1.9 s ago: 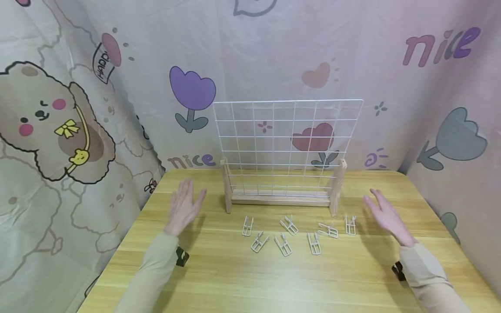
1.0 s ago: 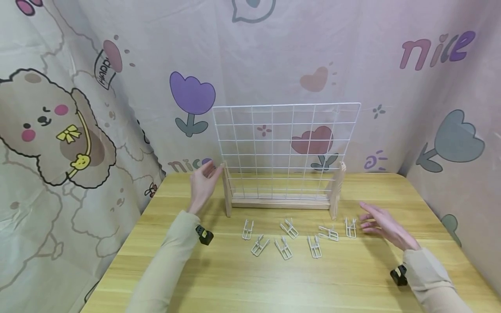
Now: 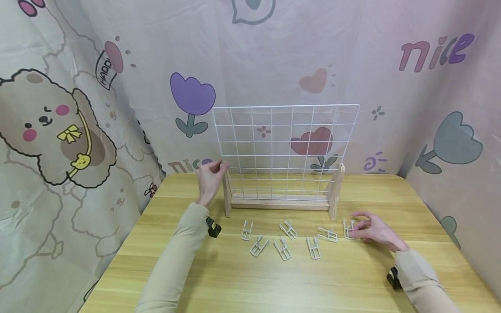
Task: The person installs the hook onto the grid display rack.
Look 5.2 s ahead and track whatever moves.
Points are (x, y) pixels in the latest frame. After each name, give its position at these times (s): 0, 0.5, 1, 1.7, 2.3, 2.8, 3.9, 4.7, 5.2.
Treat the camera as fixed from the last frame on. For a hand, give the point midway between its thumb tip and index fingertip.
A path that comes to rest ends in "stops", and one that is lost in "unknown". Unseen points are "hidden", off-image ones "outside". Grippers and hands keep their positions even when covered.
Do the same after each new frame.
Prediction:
white wire hook: (349, 230) (348, 230) (350, 232) (356, 212) (355, 188) (347, 164) (328, 136) stops
right hand: (349, 227) (347, 228) (350, 235) (358, 218) (357, 192) (347, 168) (330, 137) stops

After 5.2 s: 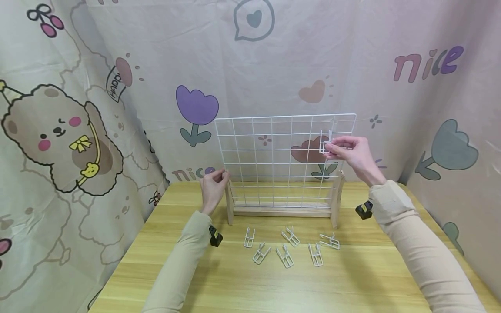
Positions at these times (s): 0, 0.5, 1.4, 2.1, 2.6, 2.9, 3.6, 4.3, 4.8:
right hand: (324, 145) (324, 147) (325, 150) (336, 216) (338, 238) (336, 241) (334, 244) stops

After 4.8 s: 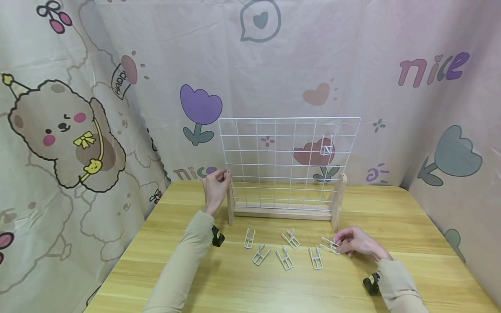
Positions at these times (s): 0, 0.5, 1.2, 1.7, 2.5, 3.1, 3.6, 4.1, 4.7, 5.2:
white wire hook: (331, 245) (331, 245) (330, 245) (329, 243) (324, 227) (319, 215) (314, 207) (306, 197) (305, 171) (301, 157)
right hand: (333, 251) (333, 252) (335, 253) (334, 250) (325, 236) (319, 225) (313, 215) (306, 204) (304, 179) (300, 164)

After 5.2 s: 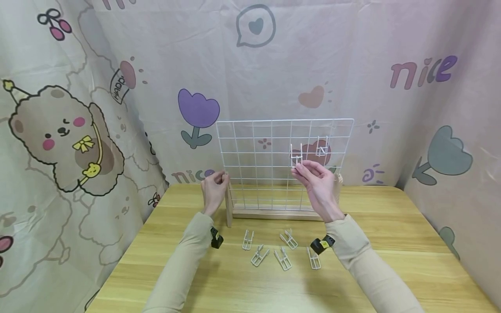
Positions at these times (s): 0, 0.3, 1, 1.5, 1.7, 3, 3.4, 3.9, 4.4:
white wire hook: (297, 157) (292, 153) (285, 144) (284, 141) (284, 141) (285, 147) stops
right hand: (296, 165) (291, 159) (283, 151) (282, 148) (281, 148) (282, 153) (282, 155) (281, 156) (283, 160)

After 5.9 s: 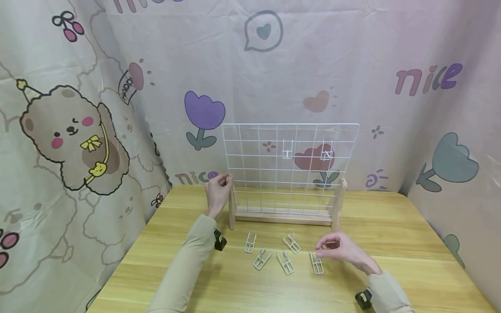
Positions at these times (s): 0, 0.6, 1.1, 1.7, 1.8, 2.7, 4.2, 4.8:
white wire hook: (317, 263) (316, 256) (314, 249) (314, 248) (315, 248) (314, 248) (312, 243) (310, 233)
right hand: (315, 255) (316, 253) (312, 245) (310, 247) (310, 247) (311, 253) (310, 248) (307, 239)

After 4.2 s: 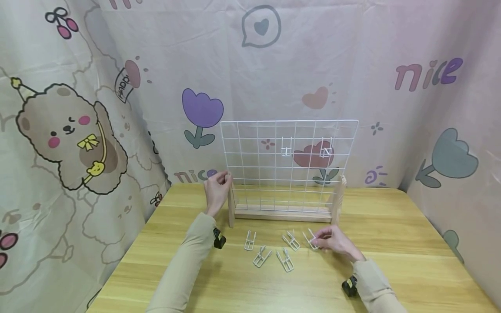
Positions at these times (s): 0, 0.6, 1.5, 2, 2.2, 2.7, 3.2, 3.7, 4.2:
white wire hook: (312, 240) (309, 230) (302, 217) (292, 207) (288, 202) (277, 186) (270, 174) (264, 166) (260, 158)
right hand: (309, 246) (307, 236) (297, 224) (287, 213) (283, 206) (272, 189) (264, 177) (258, 170) (254, 161)

